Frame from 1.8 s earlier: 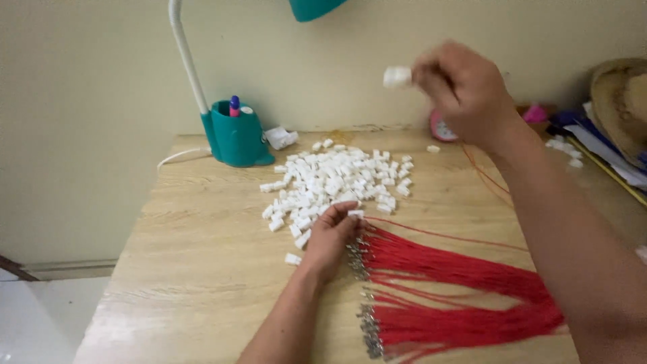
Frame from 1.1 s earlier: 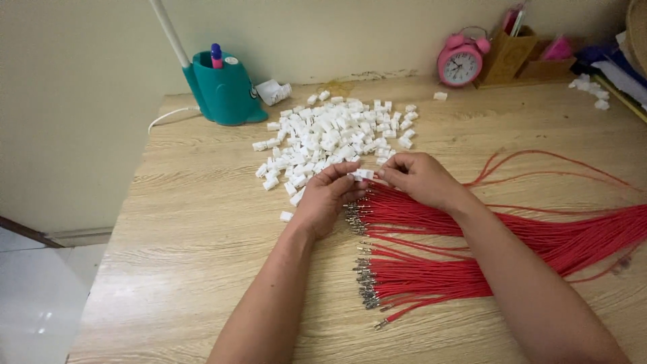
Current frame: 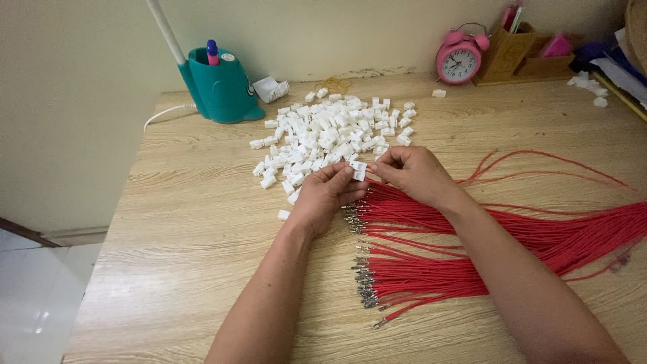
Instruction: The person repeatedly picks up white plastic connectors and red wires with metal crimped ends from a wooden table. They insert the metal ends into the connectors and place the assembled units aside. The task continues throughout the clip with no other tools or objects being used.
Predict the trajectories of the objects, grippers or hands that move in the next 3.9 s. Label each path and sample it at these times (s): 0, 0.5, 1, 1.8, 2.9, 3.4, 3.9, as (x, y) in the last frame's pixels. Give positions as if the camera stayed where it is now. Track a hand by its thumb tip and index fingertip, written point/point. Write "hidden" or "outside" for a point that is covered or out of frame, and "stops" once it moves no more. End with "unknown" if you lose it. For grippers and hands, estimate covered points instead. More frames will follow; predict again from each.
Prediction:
bunch of red wires with white connectors: (477, 177) (480, 174) (481, 175) (510, 164) (541, 155) stops
single red wire with white connector: (493, 205) (503, 208) (504, 208) hidden (503, 196) (488, 190) (507, 182)
pile of white plastic connectors: (329, 136) (329, 136) (329, 136) (329, 136) (329, 136) (296, 151) (271, 170)
left hand: (351, 168)/(355, 168) (351, 168)/(353, 169) (351, 167)/(353, 169) (351, 169)/(356, 166) (361, 175)/(363, 166) (373, 187)/(376, 176) (382, 197)/(385, 184)
right hand: (378, 169)/(378, 171) (385, 166)/(379, 159) (380, 177)/(379, 165) (412, 168)/(410, 157) (376, 92)/(386, 94) (318, 125)/(321, 130) (363, 97)/(359, 97)

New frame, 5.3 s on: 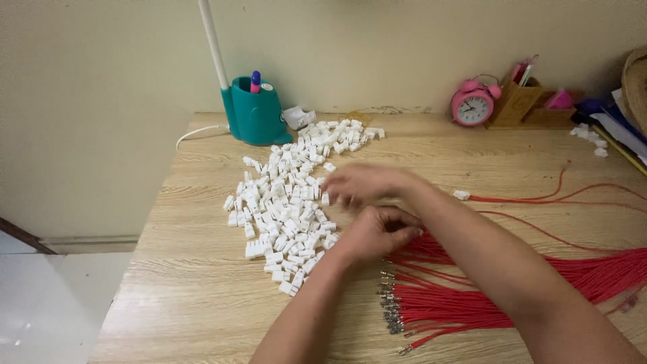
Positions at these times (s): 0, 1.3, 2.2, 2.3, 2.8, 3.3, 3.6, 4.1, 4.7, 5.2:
bunch of red wires with white connectors: (554, 198) (554, 198) (554, 198) (554, 198) (554, 198) (540, 173) (494, 150) (512, 161) (517, 131) (487, 136)
left hand: (417, 237)/(422, 228) (381, 202)/(375, 188) (338, 248)/(339, 238) (355, 253)/(356, 242) (344, 273)/(342, 265) (358, 241)/(360, 233) (358, 232)/(357, 234) (355, 237)/(355, 236) (352, 237)/(352, 232) (358, 234)/(357, 235)
right hand: (328, 190)/(325, 194) (413, 200)/(408, 199) (420, 216)/(413, 207) (405, 228)/(401, 225) (449, 185)/(441, 178) (458, 156)/(459, 158) (416, 133)/(415, 135) (453, 150)/(455, 152) (465, 115)/(459, 118) (438, 120)/(434, 120)

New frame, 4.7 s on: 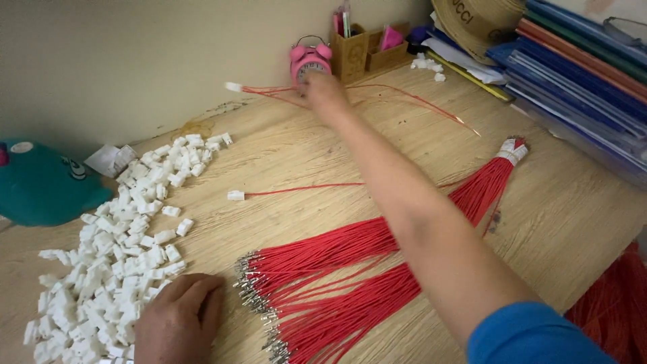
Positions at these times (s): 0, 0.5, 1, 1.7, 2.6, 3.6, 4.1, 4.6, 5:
bunch of red wires with white connectors: (352, 91) (341, 97) stops
single red wire with white connector: (356, 184) (356, 184) (363, 193) stops
left hand: (219, 289)/(220, 281) (220, 286)/(222, 285) (207, 294)/(211, 288) (211, 323)/(211, 302) (282, 315)/(277, 305) (238, 251)/(235, 240) (243, 246)/(243, 237) (245, 252)/(243, 236) (241, 253)/(238, 231)
right hand: (300, 89)/(297, 94) (290, 96)/(287, 97) (256, 201)/(259, 182) (276, 254)/(278, 246) (277, 263)/(283, 254) (269, 246)/(270, 247) (267, 250)/(268, 249) (273, 245)/(273, 244) (264, 250)/(268, 248)

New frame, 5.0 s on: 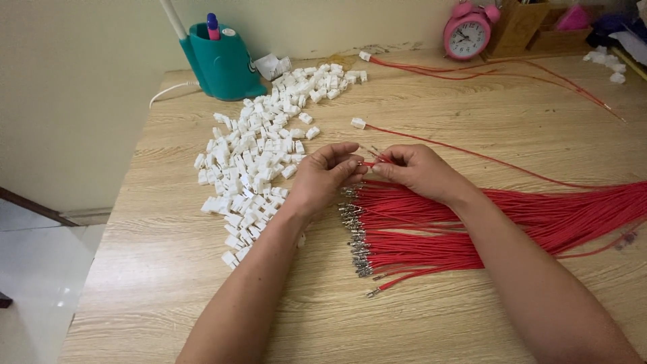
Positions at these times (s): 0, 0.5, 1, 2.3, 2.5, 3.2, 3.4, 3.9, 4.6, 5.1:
white plastic connector: (312, 132) (312, 132) (312, 132) (307, 120) (306, 119) (351, 153) (350, 155) (352, 157) stops
left hand: (353, 164)/(355, 146) (352, 164)/(351, 146) (349, 164)/(351, 149) (310, 135)/(312, 133) (314, 138)/(317, 130) (347, 164)/(352, 146) (348, 167)/(351, 149) (351, 166)/(353, 148) stops
right hand: (373, 167)/(375, 169) (377, 165)/(378, 168) (373, 165)/(376, 163) (376, 159)/(382, 162) (377, 158)/(382, 162) (379, 157)/(385, 157) (381, 158)/(385, 158) (377, 163)/(384, 161) (378, 162)/(380, 160) (376, 163)/(377, 158)

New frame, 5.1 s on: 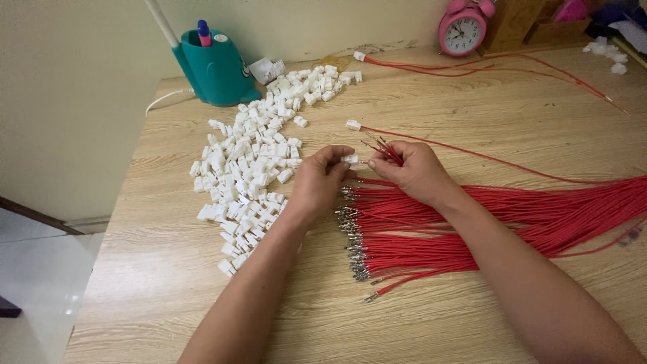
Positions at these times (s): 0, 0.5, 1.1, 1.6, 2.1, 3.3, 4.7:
left hand: (346, 168)/(352, 151) (352, 170)/(355, 152) (353, 167)/(354, 150) (356, 167)/(357, 153) (357, 169)/(360, 152) (360, 165)/(361, 149) (354, 165)/(356, 148)

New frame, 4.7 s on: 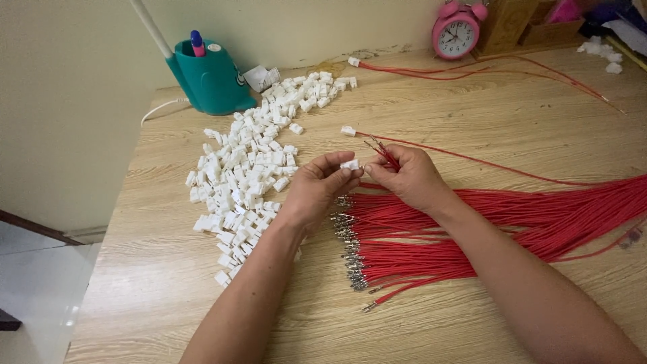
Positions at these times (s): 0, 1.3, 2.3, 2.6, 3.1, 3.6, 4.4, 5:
white plastic connector: (350, 165) (349, 164) (356, 147) (346, 163) (350, 169) (349, 171) (392, 129) (374, 133)
white plastic connector: (296, 128) (296, 128) (296, 128) (296, 128) (296, 128) (296, 128) (296, 128) (310, 137)
left hand: (350, 172)/(352, 155) (347, 169)/(350, 153) (342, 181)/(344, 167) (341, 181)/(346, 181) (345, 176)/(351, 169) (348, 177)/(351, 169) (282, 157)/(287, 146) (301, 134)/(302, 134)
right hand: (367, 169)/(367, 164) (369, 163)/(371, 167) (375, 161)/(374, 159) (372, 162)/(371, 162) (373, 165)/(371, 164) (371, 165)/(373, 165) (381, 152)/(388, 158) (377, 157)/(376, 152)

